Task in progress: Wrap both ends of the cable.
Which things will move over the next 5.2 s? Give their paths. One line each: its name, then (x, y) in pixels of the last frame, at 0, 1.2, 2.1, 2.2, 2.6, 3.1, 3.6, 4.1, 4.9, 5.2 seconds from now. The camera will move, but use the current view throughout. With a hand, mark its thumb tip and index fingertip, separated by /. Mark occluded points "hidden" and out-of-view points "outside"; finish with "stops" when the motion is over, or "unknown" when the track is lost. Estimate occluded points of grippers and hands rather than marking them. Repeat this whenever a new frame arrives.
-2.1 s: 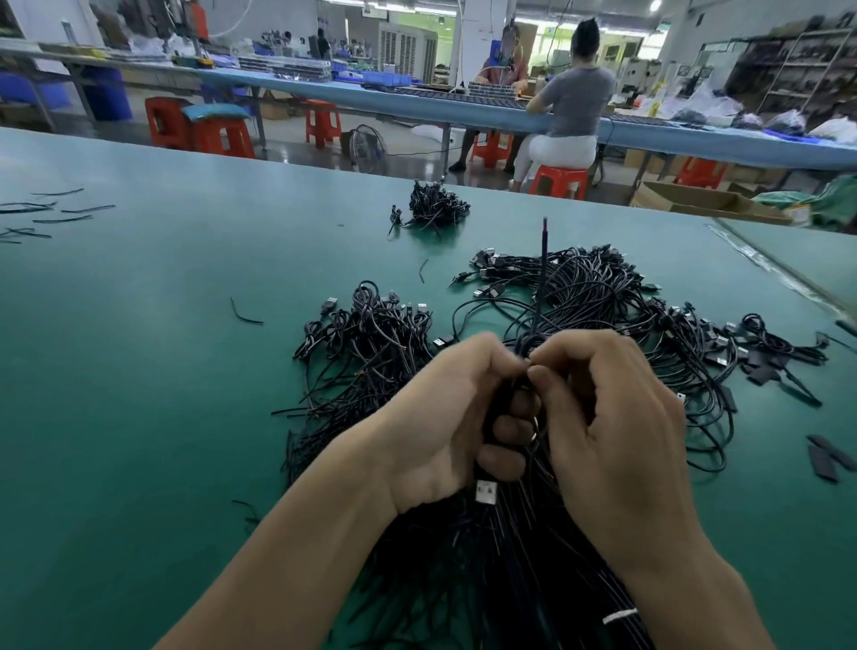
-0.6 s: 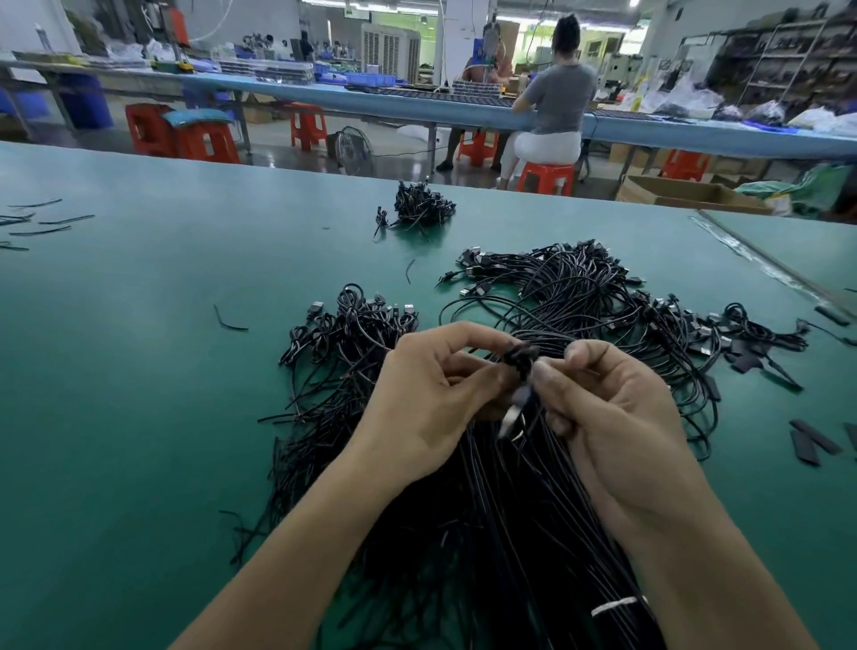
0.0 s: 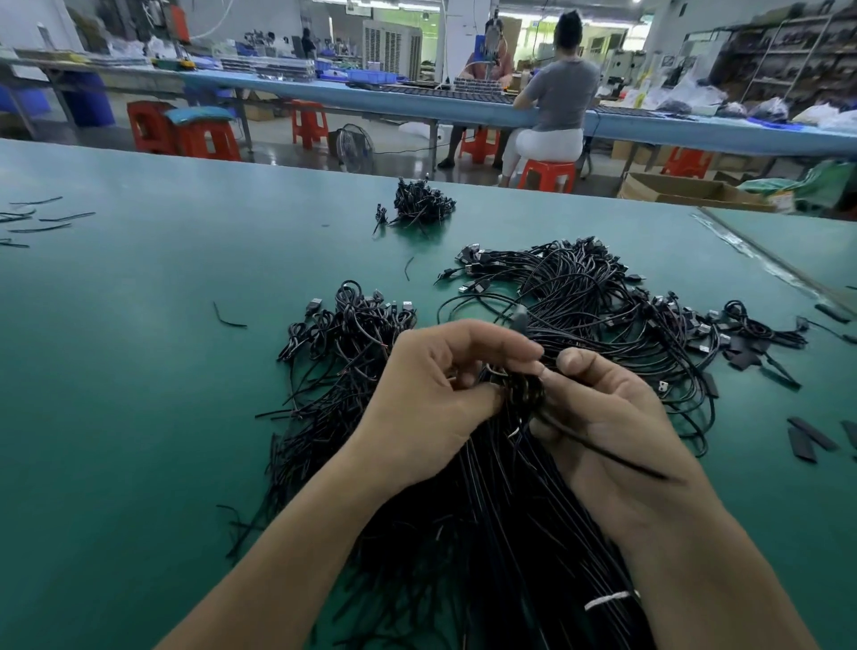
black USB cable: (522, 389) (505, 365) (523, 350) (527, 359) (490, 306) (358, 291) hidden hidden hidden hidden
black USB cable: hidden hidden hidden hidden hidden hidden hidden (492, 404) (554, 475) (490, 381)
left hand: (506, 397)/(542, 355) (531, 398)/(515, 322) (516, 393)/(516, 378) (513, 392)/(522, 369) (494, 333)/(493, 346) (367, 296)/(354, 282) (491, 351)/(487, 344) (521, 359)/(525, 372) (537, 509)/(528, 499) (465, 399)/(491, 339)
right hand: (536, 376)/(565, 365) (508, 376)/(566, 380) (525, 374)/(573, 385) (522, 382)/(566, 383) (523, 355)/(522, 357) (472, 432)/(478, 405) (501, 414)/(492, 408) (482, 454)/(451, 456) (572, 381)/(561, 363) (496, 392)/(474, 357)

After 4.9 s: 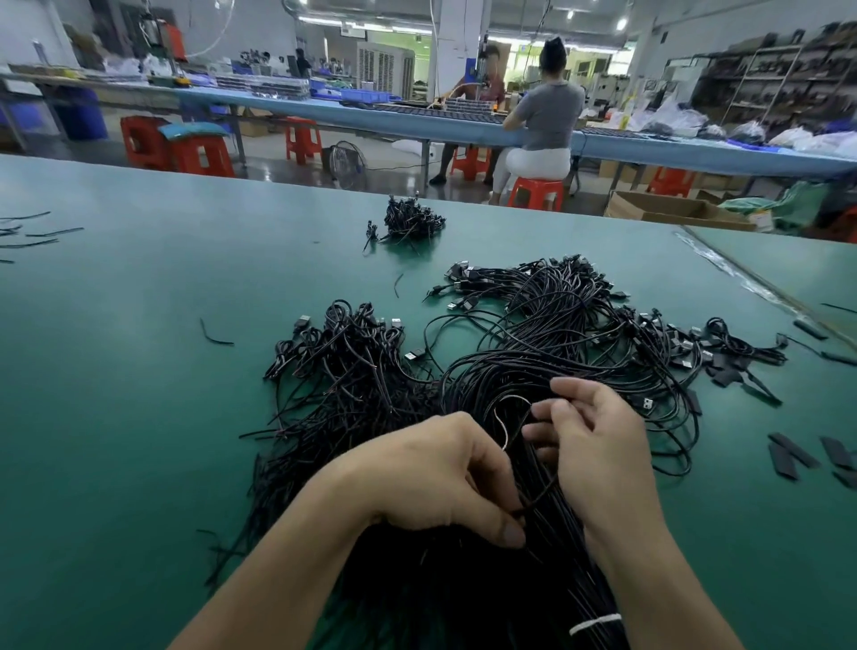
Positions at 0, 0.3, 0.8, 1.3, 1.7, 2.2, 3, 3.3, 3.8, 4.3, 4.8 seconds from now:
black USB cable: (538, 496) (474, 400) (510, 353) (497, 350) (518, 321) (470, 454) (480, 434) (444, 406) (476, 437) (459, 386) (472, 448)
left hand: (521, 531)/(513, 521) (450, 419)/(477, 358) (412, 305)/(416, 332) (464, 339)/(420, 391) (490, 356)/(495, 402) (486, 327)/(521, 350) (514, 367)/(535, 440) (481, 322)/(509, 369) (495, 364)/(508, 417) (457, 299)/(501, 310) (505, 391)/(526, 442)
right hand: (557, 400)/(545, 383) (480, 413)/(457, 378) (583, 391)/(584, 387) (527, 406)/(510, 407) (580, 342)/(532, 384) (478, 415)/(464, 425) (495, 403)/(504, 409) (518, 377)/(497, 392) (475, 412)/(473, 422) (470, 394)/(469, 439) (498, 398)/(509, 412)

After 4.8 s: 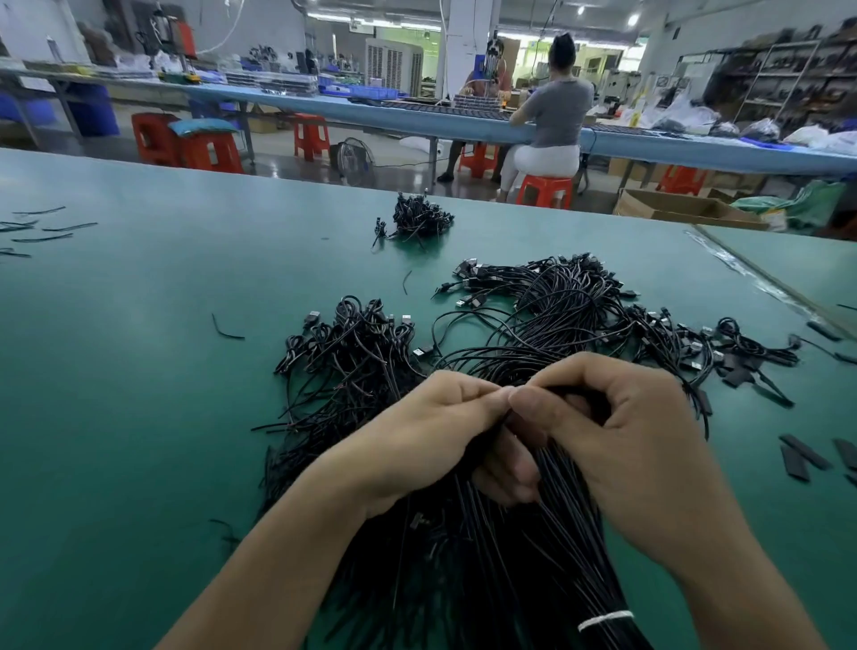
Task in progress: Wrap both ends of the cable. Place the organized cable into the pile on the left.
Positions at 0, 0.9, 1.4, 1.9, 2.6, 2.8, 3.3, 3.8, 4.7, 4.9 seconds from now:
black USB cable: (482, 442) (496, 451) (464, 382) (424, 342) (420, 342) (424, 348) (432, 357) (441, 360) (472, 360) (467, 403)
black twist tie: hidden hidden hidden hidden hidden hidden hidden hidden (432, 323) (445, 344)
left hand: (515, 387)/(535, 437) (517, 365)/(547, 421) (457, 340)/(460, 387) (429, 305)/(414, 378) (401, 301)/(403, 384) (405, 299)/(405, 390) (468, 325)/(418, 394) (438, 303)/(418, 389) (466, 306)/(471, 382) (473, 331)/(458, 403)
right hand: (509, 393)/(519, 407) (514, 399)/(528, 409) (523, 375)/(535, 357) (402, 471)/(419, 485) (431, 450)/(426, 452) (466, 419)/(459, 424) (421, 469)/(424, 466) (485, 395)/(478, 412) (475, 386)/(460, 395) (475, 393)/(469, 399)

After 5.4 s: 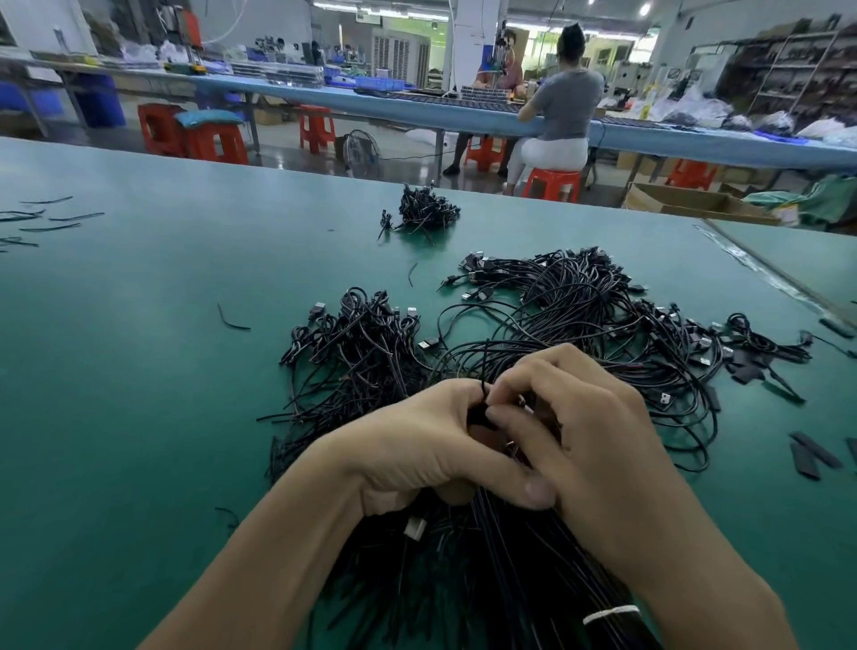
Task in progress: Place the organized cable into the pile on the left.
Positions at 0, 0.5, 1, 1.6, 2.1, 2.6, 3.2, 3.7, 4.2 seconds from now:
black USB cable: (482, 418) (481, 399) (499, 427) (495, 426) (497, 444) (491, 430) (537, 316) (529, 352) (511, 353)
left hand: (548, 512)/(527, 450) (515, 458)/(503, 419) (507, 445)/(519, 441) (486, 450)/(495, 444) (504, 474)/(499, 477) (519, 468)/(509, 469) (532, 328)/(557, 311) (522, 353)/(548, 341) (529, 390)/(524, 331)
right hand: (490, 412)/(489, 414) (498, 392)/(489, 400) (501, 403)/(499, 409) (491, 440)/(467, 403) (502, 440)/(484, 435) (494, 415)/(485, 413) (541, 346)/(555, 340) (523, 370)/(531, 357) (520, 378)/(551, 381)

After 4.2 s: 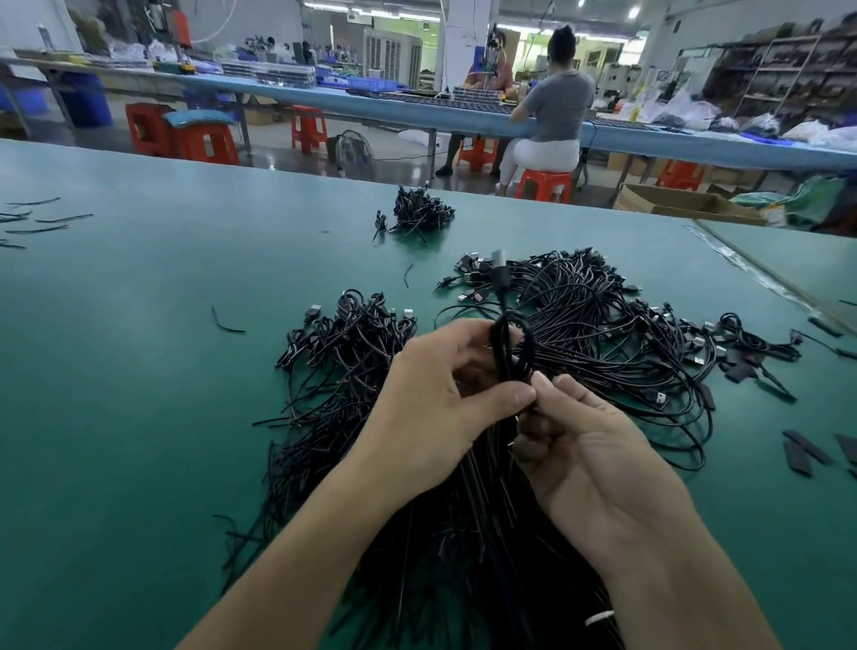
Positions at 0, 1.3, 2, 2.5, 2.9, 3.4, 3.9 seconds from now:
black USB cable: (512, 355) (527, 367) (520, 387) (547, 367) (520, 358) (493, 356) (526, 424)
left hand: (530, 392)/(525, 333) (511, 386)/(517, 370) (528, 403)/(538, 379) (552, 398)/(548, 403) (510, 396)/(492, 392) (526, 373)/(499, 316) (539, 399)/(560, 416)
right hand: (521, 381)/(552, 383) (516, 386)/(547, 391) (532, 381)/(569, 387) (556, 365)/(585, 377) (512, 375)/(537, 383) (514, 384)/(539, 390) (537, 382)/(585, 396)

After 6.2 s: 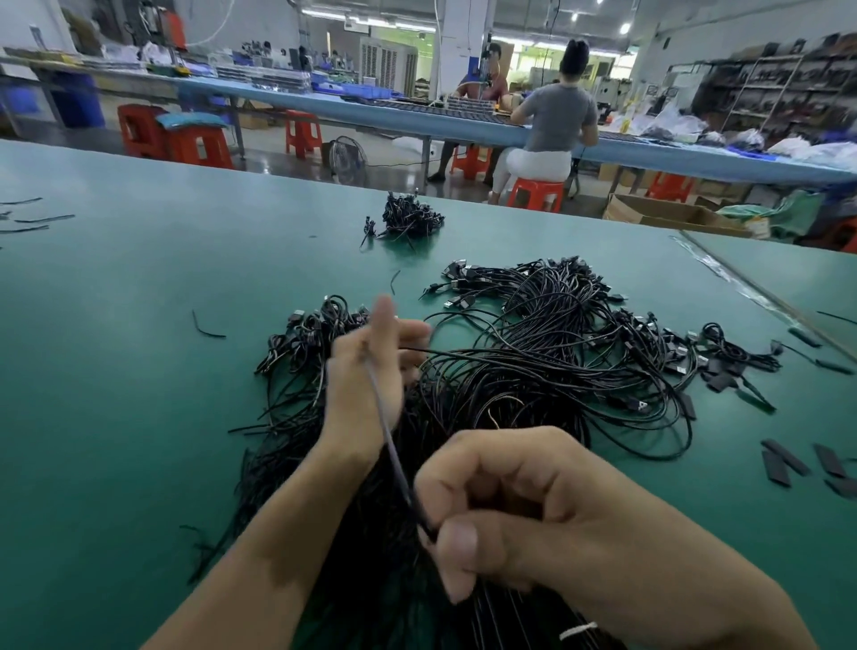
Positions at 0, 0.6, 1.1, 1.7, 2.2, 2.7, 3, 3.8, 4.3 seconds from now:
black USB cable: (395, 456) (534, 471) (545, 471) (496, 355) (483, 372) (527, 428) (432, 398) (460, 452) (444, 391)
left hand: (384, 293)/(438, 335) (542, 397)/(518, 427) (525, 438)/(506, 423) (400, 307)/(396, 322) (468, 353)/(461, 359) (553, 389)/(541, 495) (441, 308)/(495, 334) (516, 365)/(532, 469) (445, 327)/(483, 349)
right hand: (422, 527)/(434, 531) (527, 378)/(491, 353) (495, 406)/(463, 391) (618, 387)/(608, 378) (508, 363)/(480, 398) (541, 364)/(515, 399) (462, 415)/(452, 445) (526, 376)/(519, 386) (468, 410)/(466, 441)

